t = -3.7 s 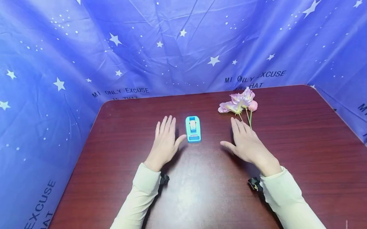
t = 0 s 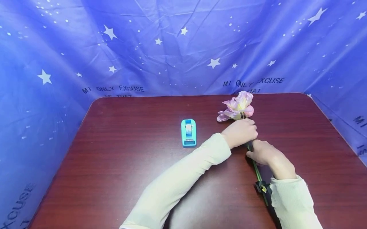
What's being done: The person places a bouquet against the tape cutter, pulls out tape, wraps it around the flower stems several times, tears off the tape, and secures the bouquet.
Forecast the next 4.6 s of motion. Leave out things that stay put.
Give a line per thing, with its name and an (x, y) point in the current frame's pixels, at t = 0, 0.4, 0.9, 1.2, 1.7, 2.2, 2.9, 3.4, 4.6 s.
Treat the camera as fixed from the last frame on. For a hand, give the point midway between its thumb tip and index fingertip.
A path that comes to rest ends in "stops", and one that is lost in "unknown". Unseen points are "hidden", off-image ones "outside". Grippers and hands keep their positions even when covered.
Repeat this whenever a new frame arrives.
pink and purple flower bouquet: (248, 137) (249, 134) (232, 127) (214, 130) (191, 135) (188, 138) (185, 142) stops
left hand: (257, 134) (253, 127) (231, 122) (213, 125) (189, 130) (186, 134) (184, 144) (185, 148) (184, 147)

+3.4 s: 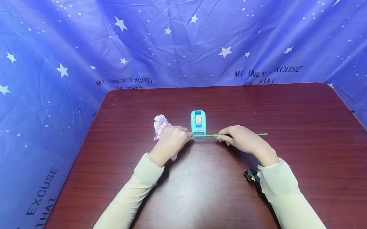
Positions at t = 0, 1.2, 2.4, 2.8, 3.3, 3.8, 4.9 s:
right hand: (225, 142) (208, 130) (205, 127) stops

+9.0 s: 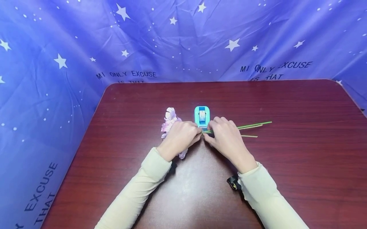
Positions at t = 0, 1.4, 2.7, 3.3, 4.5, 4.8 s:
right hand: (213, 133) (211, 135) (208, 135) (209, 138) stops

